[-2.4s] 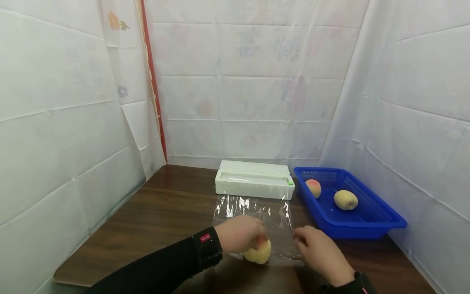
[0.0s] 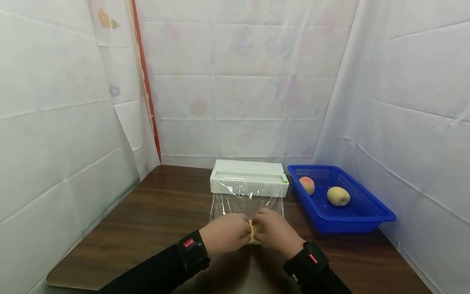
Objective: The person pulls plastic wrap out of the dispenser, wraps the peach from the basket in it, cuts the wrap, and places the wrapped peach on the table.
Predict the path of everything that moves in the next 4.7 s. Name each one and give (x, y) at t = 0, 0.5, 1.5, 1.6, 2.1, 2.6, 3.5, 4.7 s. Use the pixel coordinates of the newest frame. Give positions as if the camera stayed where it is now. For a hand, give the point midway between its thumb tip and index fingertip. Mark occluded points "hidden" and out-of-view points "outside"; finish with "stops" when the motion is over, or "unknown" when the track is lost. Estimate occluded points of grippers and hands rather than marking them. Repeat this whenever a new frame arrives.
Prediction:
yellow-pink peach: (253, 233) (255, 230) (251, 231) (252, 229) (252, 226) (251, 222) (253, 220) (252, 215)
clear plastic wrap sheet: (248, 206) (249, 205) (248, 202) (249, 201) (249, 199) (249, 197) (250, 196) (249, 193)
left hand: (241, 239) (241, 240) (241, 230) (240, 229) (241, 222) (243, 215) (240, 213) (239, 216)
right hand: (247, 232) (244, 234) (247, 227) (247, 226) (249, 224) (248, 219) (245, 214) (246, 207)

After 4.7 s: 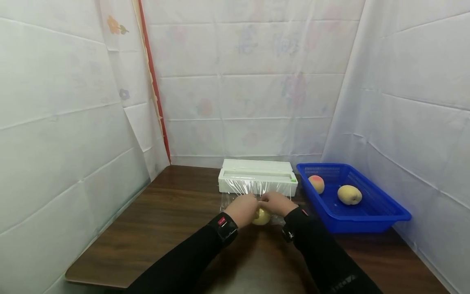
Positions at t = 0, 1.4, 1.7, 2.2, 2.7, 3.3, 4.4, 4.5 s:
yellow-pink peach: (261, 215) (258, 207) (258, 205) (259, 202) (259, 200) (258, 199) stops
left hand: (247, 215) (250, 201) (249, 200) (248, 201) (253, 206) (251, 205) (249, 199) (249, 199)

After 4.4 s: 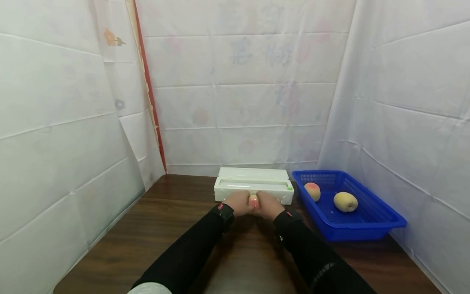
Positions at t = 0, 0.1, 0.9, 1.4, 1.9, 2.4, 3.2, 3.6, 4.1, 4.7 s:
right hand: (248, 207) (249, 207) (249, 205) (250, 200) (250, 200) (251, 199) (253, 203) (253, 204) (253, 203) (281, 193)

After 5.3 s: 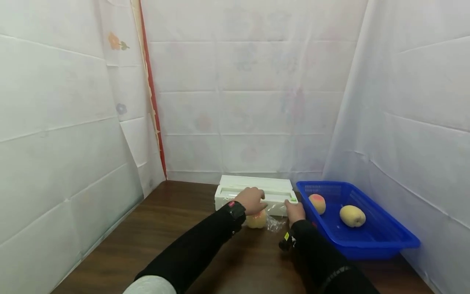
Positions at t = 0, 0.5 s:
left hand: (260, 204) (287, 206)

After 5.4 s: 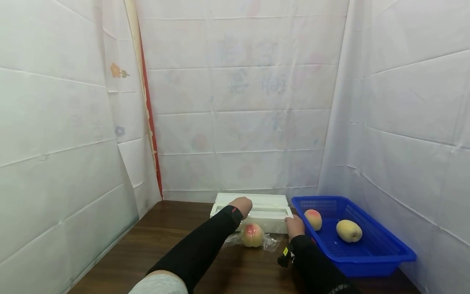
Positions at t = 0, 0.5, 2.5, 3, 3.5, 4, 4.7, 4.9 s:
yellow-pink peach: (253, 235) (253, 235) (253, 235) (252, 232) (253, 233) (254, 246) (255, 248) (248, 247)
clear plastic wrap sheet: (253, 237) (253, 237) (253, 237) (252, 232) (253, 233) (254, 250) (256, 251) (245, 254)
left hand: (238, 213) (229, 212) (236, 225) (246, 239) (244, 232) (244, 246) (244, 255) (246, 247)
right hand: (281, 217) (282, 217) (265, 219) (246, 234) (246, 233) (248, 247) (248, 239) (241, 232)

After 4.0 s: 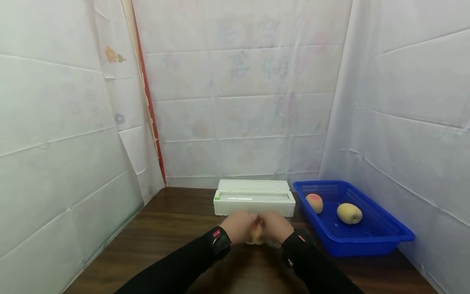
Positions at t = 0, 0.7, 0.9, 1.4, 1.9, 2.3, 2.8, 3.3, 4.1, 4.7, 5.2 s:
clear plastic wrap sheet: (257, 234) (259, 235) (248, 238) (246, 233) (246, 228) (248, 227) (250, 227) (247, 229) (263, 227) (259, 225) (258, 221)
right hand: (251, 232) (251, 225) (244, 219) (249, 230) (247, 227) (247, 232) (256, 235) (257, 235) (264, 232) (254, 226) (258, 225)

